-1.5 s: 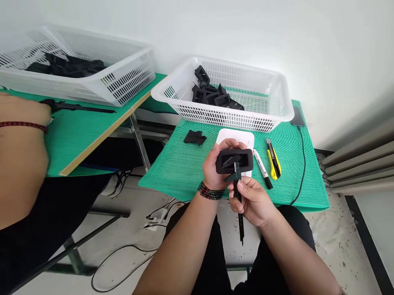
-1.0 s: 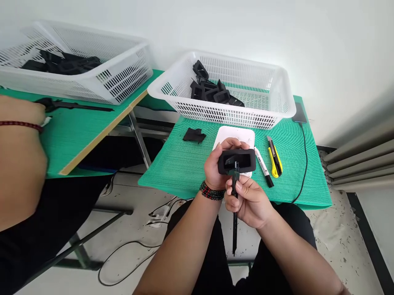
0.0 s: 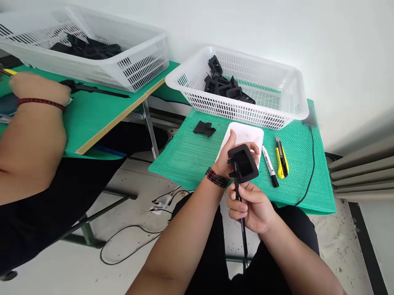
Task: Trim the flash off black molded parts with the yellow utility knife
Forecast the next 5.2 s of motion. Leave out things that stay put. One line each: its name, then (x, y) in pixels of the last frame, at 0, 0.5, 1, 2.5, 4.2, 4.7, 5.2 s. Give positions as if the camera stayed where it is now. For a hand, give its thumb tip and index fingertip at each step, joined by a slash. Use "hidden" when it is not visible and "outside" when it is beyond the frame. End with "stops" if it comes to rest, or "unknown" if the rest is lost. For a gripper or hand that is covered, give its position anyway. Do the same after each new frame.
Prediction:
black rectangular molded part: (244, 163) (242, 162) (245, 162) (241, 159) (228, 152) (221, 157) (198, 161)
black caliper: (240, 205) (239, 203) (241, 199) (238, 197) (294, 170) (294, 176) (294, 176)
left hand: (233, 125)/(256, 153) (241, 126)/(253, 157) (244, 130)/(255, 157) (238, 130)/(249, 153) (220, 124)/(234, 146) (208, 130)/(225, 146) (175, 130)/(196, 146)
right hand: (238, 188)/(232, 189) (241, 180)/(233, 196) (244, 178)/(236, 196) (240, 184)/(233, 194) (310, 161)/(309, 153) unknown

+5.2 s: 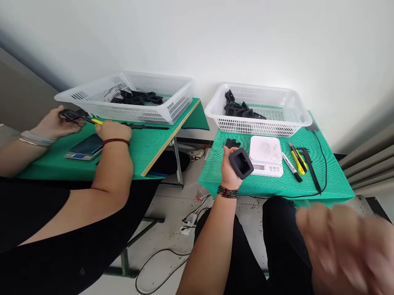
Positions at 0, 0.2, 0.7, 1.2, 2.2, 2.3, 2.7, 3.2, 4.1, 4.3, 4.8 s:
black rectangular molded part: (241, 163) (240, 165) (251, 154) (282, 154) (263, 172) (268, 164) (272, 165) (276, 157) (269, 167) (280, 169) (272, 160)
small black cloth: (232, 143) (232, 143) (232, 143) (250, 144) (241, 156) (250, 156) (263, 152) (261, 153) (255, 155) (253, 156) (248, 158)
left hand: (224, 143)/(238, 152) (220, 146)/(237, 156) (233, 138)/(245, 140) (256, 144)/(257, 142) (243, 138)/(246, 144) (248, 142)/(256, 147) (264, 146)/(274, 147) (270, 150)/(263, 158) (263, 148)/(260, 156) (278, 154)/(275, 163) (269, 151)/(264, 154)
right hand: (330, 227)/(326, 228) (253, 177)/(255, 159) (257, 146)/(253, 150) (294, 144)/(280, 141) (271, 157)/(255, 168) (274, 154)/(262, 159) (279, 151)/(270, 163) (287, 148)/(280, 152) (289, 149)/(275, 157) (293, 149)/(281, 165) (296, 151)/(278, 156)

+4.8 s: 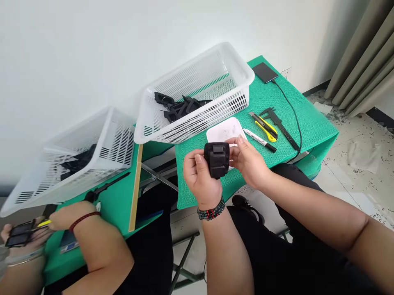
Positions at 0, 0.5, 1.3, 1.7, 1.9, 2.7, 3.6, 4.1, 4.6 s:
black rectangular molded part: (217, 159) (223, 189) (247, 152) (238, 145) (235, 145) (217, 150) (212, 149) (221, 146) (224, 145)
white marker with black cap: (260, 140) (260, 140) (260, 140) (260, 140) (260, 140) (250, 133) (236, 144) (271, 146) (277, 141)
left hand: (203, 155)/(210, 155) (172, 156)/(192, 161) (252, 148)/(243, 134) (241, 142)/(228, 140) (233, 142)/(228, 144) (200, 145)/(217, 137) (206, 146)/(208, 144) (215, 142)/(218, 141) (219, 143)/(221, 140)
right hand: (236, 134)/(228, 147) (206, 175)/(226, 183) (244, 128)/(246, 142) (236, 138)/(233, 140) (230, 141)/(230, 138) (248, 145)/(247, 140) (241, 139)/(241, 121) (238, 143)/(242, 143) (251, 129)/(255, 128)

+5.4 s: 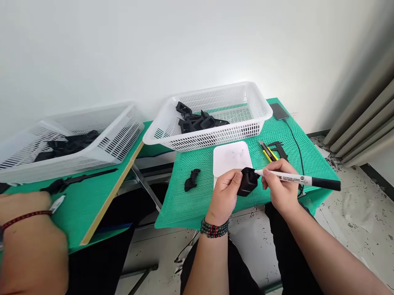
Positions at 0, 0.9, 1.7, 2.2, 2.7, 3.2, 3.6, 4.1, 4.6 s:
black rectangular molded part: (247, 181) (241, 168) (238, 166) (239, 167) (225, 165) (232, 166) (226, 169) (215, 166) (249, 166)
white marker with black cap: (297, 179) (299, 201) (293, 183) (293, 184) (289, 169) (282, 189) (272, 167) (260, 165) (260, 172)
left hand: (241, 171)/(249, 179) (232, 164)/(237, 159) (225, 163)/(233, 157) (225, 165)/(232, 156) (211, 165)/(215, 154) (218, 165)/(224, 153) (213, 165)/(218, 155) (199, 164)/(204, 156) (247, 167)/(246, 172)
right hand: (265, 169)/(267, 175) (264, 178)/(261, 177) (260, 172)/(259, 180) (260, 172)/(258, 177) (263, 171)/(269, 181) (250, 177)/(248, 177) (253, 180)/(263, 190) (265, 161)/(253, 152) (247, 178)/(251, 151)

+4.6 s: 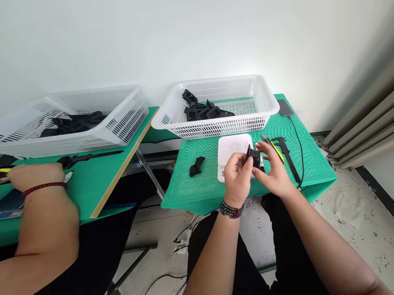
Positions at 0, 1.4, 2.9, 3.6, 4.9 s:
black rectangular molded part: (254, 157) (261, 159) (247, 156) (251, 111) hidden
left hand: (253, 157)/(251, 162) (260, 169)/(256, 160) (245, 165)/(238, 146) (225, 154)/(232, 156) (240, 149)/(246, 152)
right hand: (250, 168)/(257, 143) (260, 161)/(263, 140) (254, 161)/(239, 150) (247, 116)/(249, 113) unknown

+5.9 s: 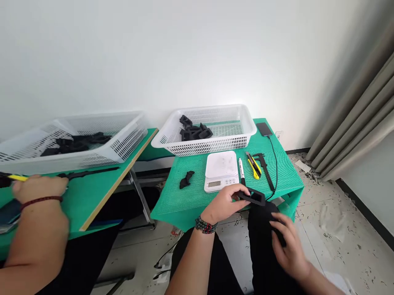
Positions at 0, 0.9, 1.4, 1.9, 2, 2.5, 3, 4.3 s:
black elongated molded part: (249, 196) (198, 183) (198, 190) (199, 187) (197, 188) (196, 187) (211, 168) (213, 153)
left hand: (248, 202)/(248, 198) (201, 188)/(195, 191) (200, 192)/(195, 196) (200, 190)/(196, 193) (200, 189)/(195, 193) (198, 188)/(193, 192) (211, 169)/(207, 169) (212, 154)/(211, 155)
right hand: (276, 230)/(267, 222) (262, 136)/(268, 135) (257, 133)/(266, 130) (260, 138)/(268, 134) (262, 138)/(269, 132) (266, 130)/(269, 128) (274, 127)/(270, 131) (245, 165)/(248, 161)

